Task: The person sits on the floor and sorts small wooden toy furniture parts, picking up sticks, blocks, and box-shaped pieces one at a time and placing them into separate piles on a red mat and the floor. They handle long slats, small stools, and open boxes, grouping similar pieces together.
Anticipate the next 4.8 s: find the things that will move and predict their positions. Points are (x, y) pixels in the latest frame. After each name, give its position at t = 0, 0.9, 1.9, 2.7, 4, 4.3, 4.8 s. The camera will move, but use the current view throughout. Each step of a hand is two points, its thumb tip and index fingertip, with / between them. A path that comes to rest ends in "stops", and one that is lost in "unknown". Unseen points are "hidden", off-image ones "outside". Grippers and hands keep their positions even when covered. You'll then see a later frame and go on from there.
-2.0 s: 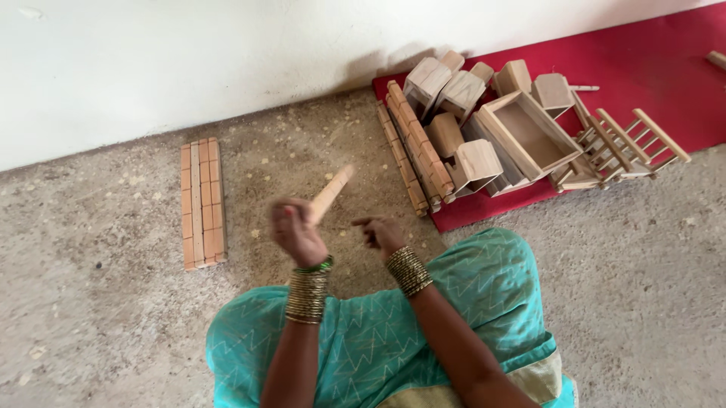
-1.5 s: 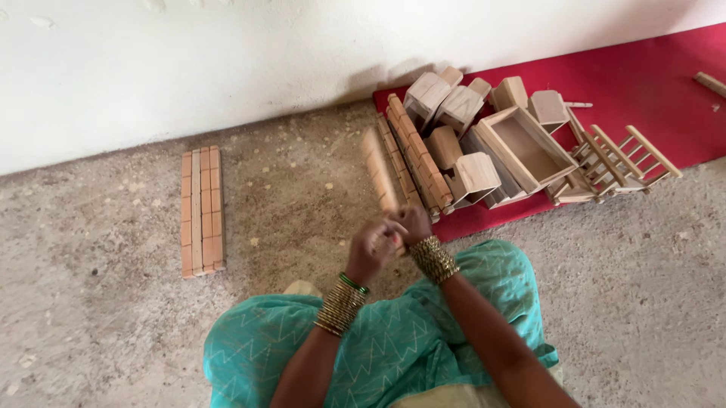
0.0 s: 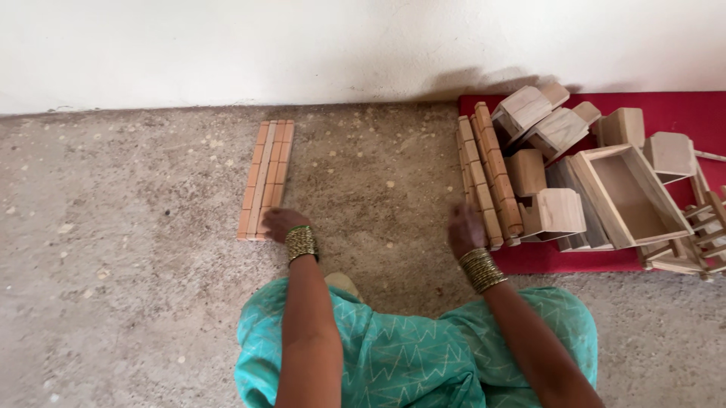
grooved wooden stick: (280, 179) (306, 173) (363, 236) (362, 234) (368, 236) (367, 240) (364, 247)
small dark piece of sandpaper: hidden hidden (433, 272) (438, 257) (345, 225) (410, 250) (357, 244)
left hand: (291, 209)/(261, 207) (310, 210)/(286, 210) (329, 217)/(329, 220) (317, 216)/(324, 208) (319, 199)/(319, 189) (306, 195)/(310, 192) (281, 201)/(300, 194)
right hand: (455, 214)/(453, 207) (440, 236)/(431, 226) (433, 278)/(432, 276) (427, 258)/(429, 256) (353, 220)/(350, 218) (418, 241)/(417, 238) (371, 236)/(364, 231)

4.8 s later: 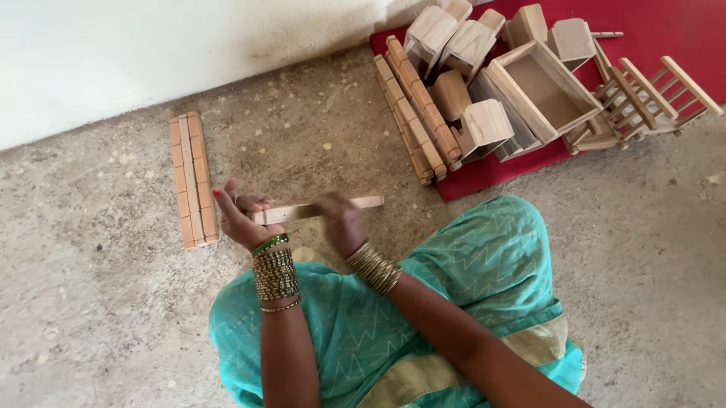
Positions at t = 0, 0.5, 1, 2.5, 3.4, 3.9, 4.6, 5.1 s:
grooved wooden stick: (315, 210) (319, 207) (314, 208) (320, 214) (370, 175) (403, 102) (407, 113) (412, 113)
small dark piece of sandpaper: (309, 210) (328, 208) (350, 207) (333, 209) (436, 170) (403, 211) stops
left hand: (215, 190)/(234, 178) (230, 184)/(255, 175) (215, 189)/(237, 186) (259, 183)/(278, 181) (380, 182)/(380, 171) (431, 170)/(430, 162) (416, 161)/(440, 145) (431, 133)/(404, 104)
right hand: (320, 198)/(311, 195) (336, 188)/(333, 197) (360, 193)/(356, 195) (331, 207)/(328, 205) (433, 176)/(430, 171) (399, 214)/(398, 214) (400, 223)/(396, 223) (398, 220)/(396, 220)

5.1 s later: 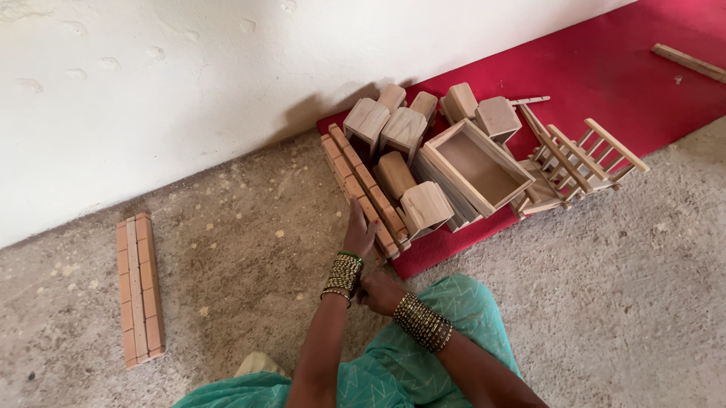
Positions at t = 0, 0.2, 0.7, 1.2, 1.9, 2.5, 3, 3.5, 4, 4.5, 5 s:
grooved wooden stick: (358, 195) (361, 193) (353, 196) (353, 197) (359, 190) (339, 215) stops
grooved wooden stick: (150, 283) (150, 283) (150, 283) (150, 283) (150, 283) (150, 283) (150, 283) (146, 282) (159, 272) (191, 259) (257, 309)
small dark piece of sandpaper: (363, 293) (363, 291) (364, 288) hidden hidden (363, 287) (360, 288) (371, 278) (376, 274) (358, 266) (316, 283)
left hand: (382, 210)/(353, 183) (388, 211)/(360, 182) (370, 219)/(354, 193) (383, 197)/(339, 185) (379, 185)/(344, 163) (365, 206)/(329, 200) (365, 220)/(330, 197) (167, 289)/(127, 293) (192, 294)/(150, 302) (159, 280)/(164, 270) (207, 288)/(221, 285)
right hand: (363, 298)/(361, 299) (364, 298)/(362, 299) (364, 294)/(362, 293) (364, 295)/(361, 293) (362, 296)/(357, 293) (364, 293)/(362, 293) (361, 294)/(360, 294) (367, 284)/(366, 283) (371, 279)/(372, 279) (356, 268)/(352, 267) (333, 264)/(326, 258)

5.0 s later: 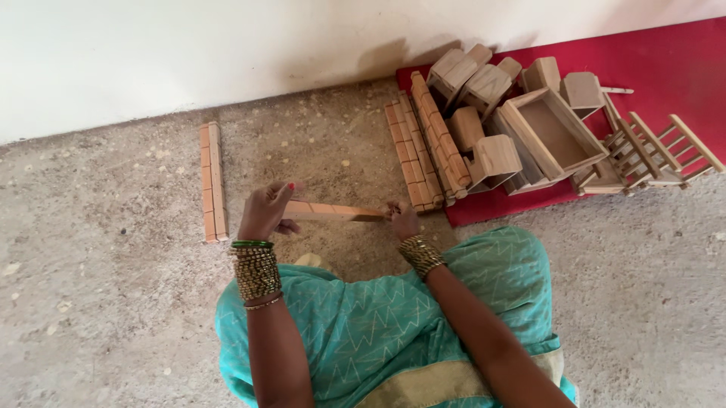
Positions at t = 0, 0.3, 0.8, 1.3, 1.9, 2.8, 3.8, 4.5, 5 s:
grooved wooden stick: (330, 212) (324, 211) (324, 210) (326, 208) (322, 202) (328, 189) (308, 188) (369, 180) (419, 145)
small dark piece of sandpaper: (369, 216) (366, 218) (364, 218) (372, 217) (335, 201) (352, 206) (311, 186) (430, 215) (388, 247)
left hand: (290, 185)/(298, 189) (289, 183)/(299, 185) (298, 178)/(305, 177) (302, 178)/(309, 175) (310, 172)/(314, 167) (301, 165)/(295, 151) (296, 177)/(307, 169) (376, 188)/(370, 178) (428, 176)/(433, 170)
right hand: (388, 203)/(382, 197) (374, 205)/(370, 196) (374, 212)/(374, 210) (374, 208)/(370, 205) (333, 197)/(332, 193) (359, 196)/(355, 193) (311, 184)/(307, 175) (428, 217)/(425, 211) (388, 252)/(385, 251)

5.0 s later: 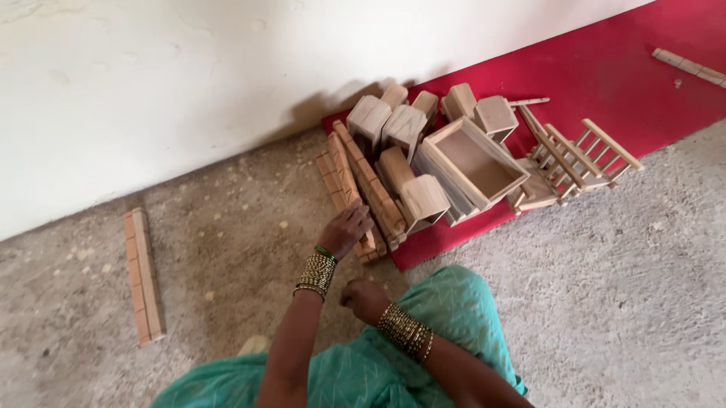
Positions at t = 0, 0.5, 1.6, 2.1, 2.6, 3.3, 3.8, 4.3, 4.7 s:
grooved wooden stick: (136, 278) (136, 278) (144, 271) (156, 265) (272, 273) (276, 298) (283, 295) (280, 281) (282, 277)
pale grooved wooden stick: (147, 273) (147, 273) (151, 263) (200, 254) stops
small dark piece of sandpaper: (346, 298) hidden (364, 277) (359, 272) (355, 257) (333, 281) (243, 298) (336, 279) (329, 276)
left hand: (367, 221)/(371, 215) (380, 226)/(388, 210) (191, 288)/(160, 307) (168, 278)/(141, 292) (246, 296)/(242, 282) (231, 271)/(249, 271) (211, 267)/(243, 254) (221, 258)/(214, 253) (239, 261)/(235, 242)
right hand: (347, 304)/(344, 303) (343, 308)/(340, 308) (362, 281)/(359, 280) (356, 276)/(352, 274) (350, 259)/(346, 257) (340, 271)/(338, 269) (243, 293)/(240, 289) (346, 267)/(344, 265) (336, 265)/(332, 264)

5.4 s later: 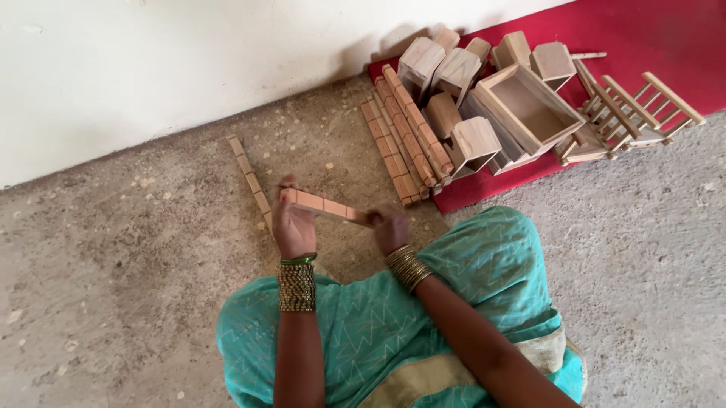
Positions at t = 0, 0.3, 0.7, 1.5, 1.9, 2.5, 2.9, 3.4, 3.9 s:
grooved wooden stick: (335, 209) (330, 224) (342, 229) (369, 130) (389, 142) stops
pale grooved wooden stick: (254, 186) (254, 186) (254, 186) (254, 186) (254, 186) (254, 186) (254, 186) (255, 184) (283, 174)
small dark piece of sandpaper: (361, 218) (360, 229) (313, 217) (416, 201) (427, 191) (424, 194) (421, 192) (422, 187) (416, 180)
left hand: (285, 194)/(289, 176) (264, 204)/(276, 198) (281, 202)/(292, 190) (383, 179)/(387, 166) (403, 193)/(406, 184) (411, 176)/(384, 150) (406, 179)/(389, 155) (267, 215)/(254, 221) (243, 170)/(234, 167)
right hand: (371, 210)/(366, 210) (366, 213)/(361, 216) (314, 211)/(312, 208) (415, 203)/(412, 200) (429, 194)/(423, 189) (426, 195)/(419, 190) (421, 194)/(416, 188) (421, 189)/(416, 184) (412, 183)/(406, 177)

